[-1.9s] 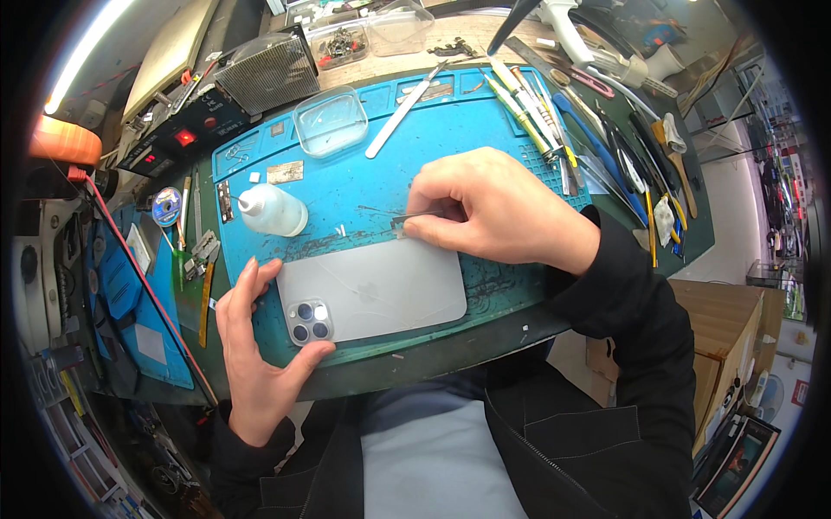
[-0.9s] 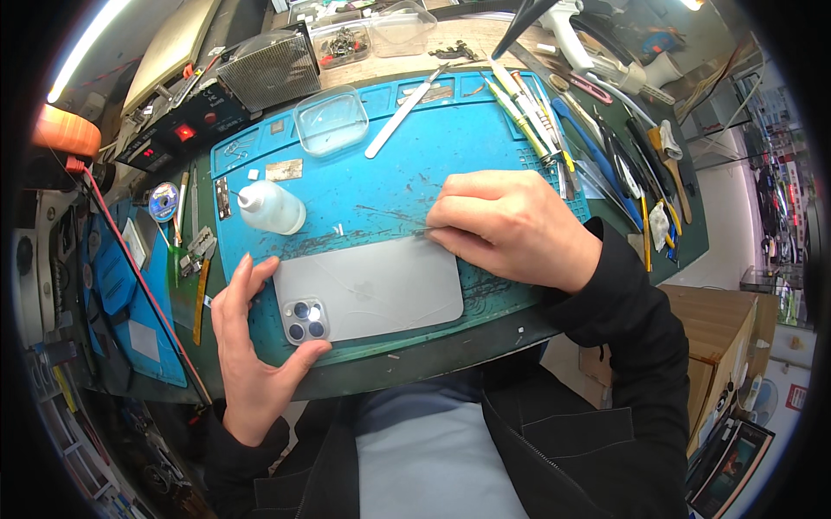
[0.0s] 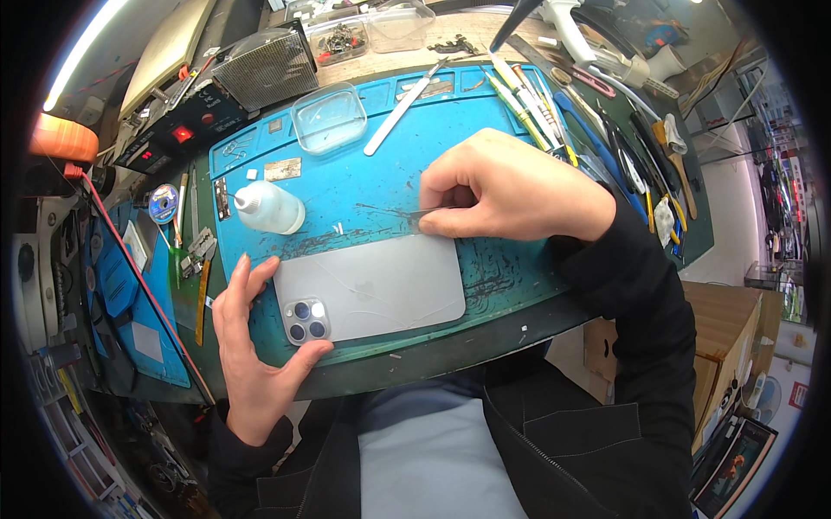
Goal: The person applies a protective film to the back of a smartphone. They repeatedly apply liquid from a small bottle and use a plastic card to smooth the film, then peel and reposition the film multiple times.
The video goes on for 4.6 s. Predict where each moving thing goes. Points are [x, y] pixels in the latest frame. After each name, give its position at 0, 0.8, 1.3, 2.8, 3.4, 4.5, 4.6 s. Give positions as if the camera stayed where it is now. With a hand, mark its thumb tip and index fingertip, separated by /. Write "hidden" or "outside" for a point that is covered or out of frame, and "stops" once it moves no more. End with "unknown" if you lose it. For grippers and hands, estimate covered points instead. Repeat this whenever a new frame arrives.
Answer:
double-edge razor blade: [425, 221] [489, 196] [433, 222] [432, 225] [429, 218] [441, 250] [445, 257]
left hand: [334, 348]/[241, 256] [361, 336]/[358, 242] [391, 349]/[334, 260] [381, 353]/[322, 280] [377, 334]/[338, 251] [403, 292]/[330, 234] [404, 290]/[326, 235]
right hand: [429, 224]/[442, 217] [500, 212]/[502, 201] [441, 229]/[461, 231] [433, 234]/[456, 245] [434, 232]/[452, 233] [479, 300]/[513, 295] [483, 311]/[522, 307]

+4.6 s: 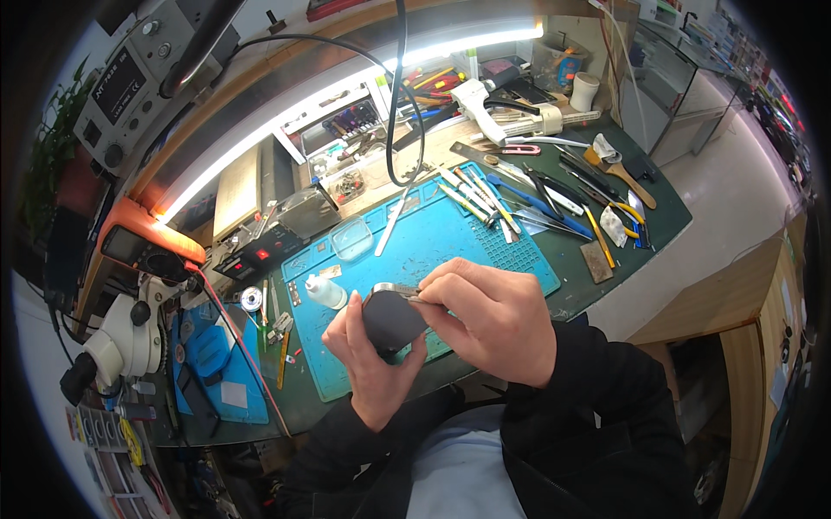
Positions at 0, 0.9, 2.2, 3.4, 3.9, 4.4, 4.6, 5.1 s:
gray smartphone: [388, 323] [402, 321] [404, 325] [399, 325] [409, 318] [403, 323] [396, 322] [389, 333]
double-edge razor blade: [408, 292] [424, 291] [448, 301] [448, 301] [448, 301] [448, 301] [448, 301] [454, 317]
translucent plastic sheet: hidden hidden hidden hidden [567, 145] [594, 124] [541, 194] [481, 251]
left hand: [415, 334]/[353, 294] [416, 335]/[369, 291] [420, 367]/[395, 306] [360, 339]/[351, 307] [404, 339]/[391, 299] [411, 360]/[404, 303] [419, 356]/[419, 301] [434, 362]/[452, 319]
right hand: [420, 307]/[436, 300] [443, 305]/[453, 297] [542, 220]/[561, 192] [566, 146]/[583, 138] [568, 152]/[585, 146] [597, 121]/[597, 125] [561, 187]/[554, 185] [472, 283]/[462, 268]

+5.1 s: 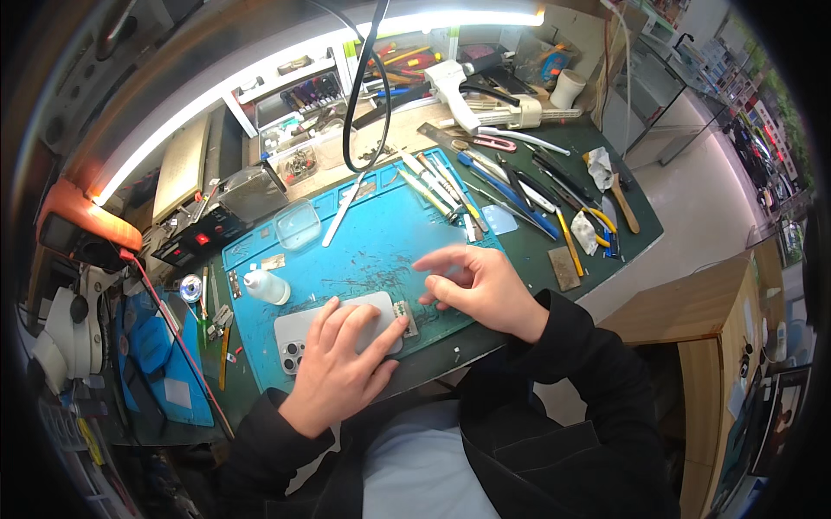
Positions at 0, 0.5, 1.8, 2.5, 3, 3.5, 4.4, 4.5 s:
translucent plastic sheet: [439, 249] [433, 263] [430, 252] [430, 252] [430, 252] [430, 252] [423, 254] [422, 259]
left hand: [383, 366]/[403, 322] [388, 374]/[402, 325] [384, 370]/[372, 314] [385, 368]/[373, 312] [384, 368]/[373, 311] [383, 366]/[374, 312] [389, 365]/[402, 325] [389, 365]/[402, 325]
right hand: [428, 284]/[416, 266] [412, 301]/[413, 286] [404, 317]/[421, 325] [405, 321]/[426, 331] [401, 316]/[418, 322] [407, 325]/[428, 333] [421, 276]/[438, 266] [417, 282]/[427, 275]

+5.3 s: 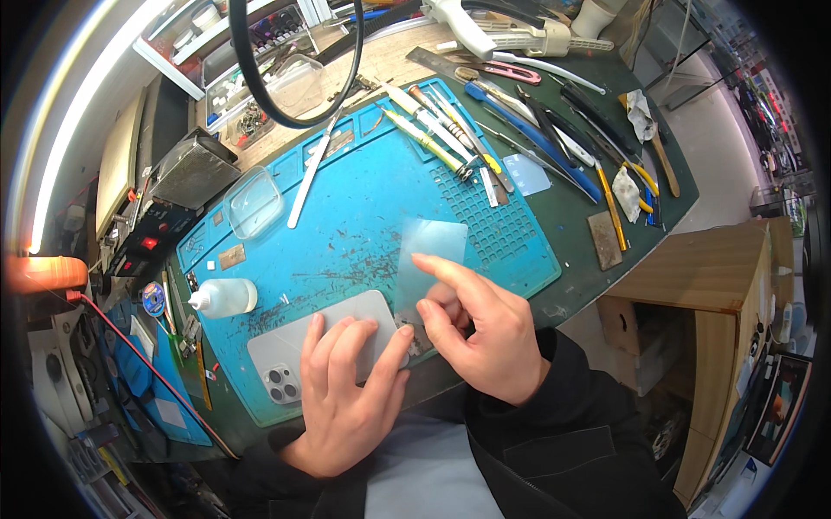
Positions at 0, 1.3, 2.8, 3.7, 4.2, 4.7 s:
double-edge razor blade: [414, 335] [414, 332] [457, 215] stops
left hand: [391, 375]/[407, 332] [384, 378]/[383, 318] [375, 354]/[336, 295] stops
right hand: [424, 308]/[420, 256] [414, 309]/[418, 247] [395, 313]/[393, 299] [389, 309]/[387, 296] [390, 305]/[386, 294] [397, 315]/[391, 306]

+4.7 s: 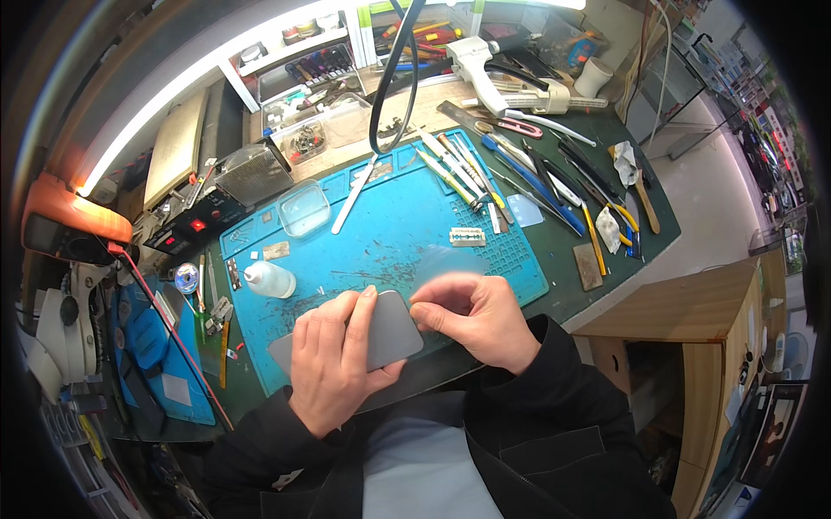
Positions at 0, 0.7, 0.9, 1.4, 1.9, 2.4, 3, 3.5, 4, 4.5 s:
translucent plastic sheet: [447, 276] [449, 278] [449, 280] [445, 287] [443, 295] [438, 297] [446, 287] [446, 273] [447, 276] [445, 263]
right hand: [414, 312]/[409, 306] [420, 317]/[413, 313] [421, 321]/[414, 315] [423, 327]/[417, 321] [425, 332]/[419, 328] [427, 336]/[423, 334] [422, 324]/[416, 319] [414, 305]/[410, 298] [413, 299]/[408, 290] [412, 305]/[406, 298]

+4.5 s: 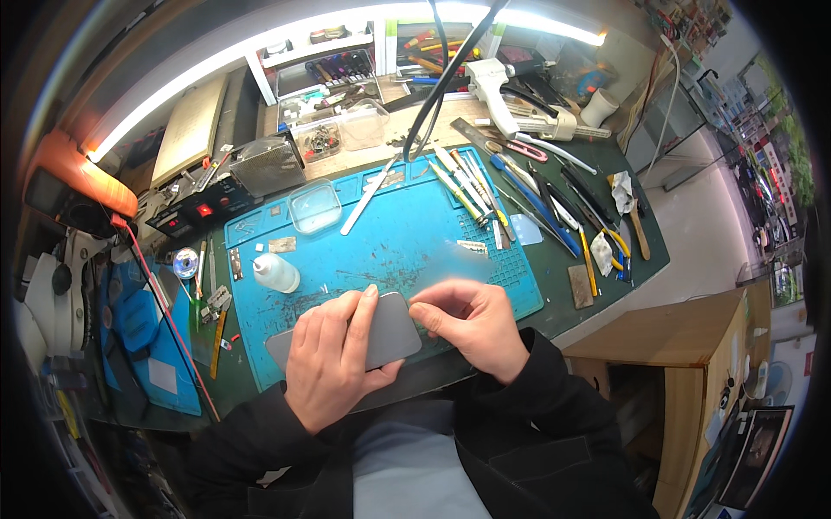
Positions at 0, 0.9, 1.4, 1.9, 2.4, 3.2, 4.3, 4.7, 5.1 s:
gray smartphone: [347, 337] [347, 334] [346, 335] [348, 333] [349, 332] [348, 333] [342, 324] [338, 323] [335, 319]
translucent plastic sheet: [448, 272] [453, 282] [448, 295] [449, 299] [449, 299] [447, 300] [445, 291] stops
left hand: [389, 351]/[371, 290] [387, 354]/[372, 291] [391, 355]/[373, 291] [391, 355]/[373, 290] [393, 356]/[373, 290] [384, 357]/[373, 290] [373, 344]/[356, 275] [372, 336]/[346, 269] [368, 332]/[335, 265]
right hand: [413, 310]/[407, 303] [420, 318]/[414, 316] [429, 337]/[427, 339] [428, 337]/[425, 333] [430, 339]/[424, 337] [432, 339]/[426, 340] [419, 328]/[413, 326] [414, 323]/[407, 321] [408, 320]/[400, 317]

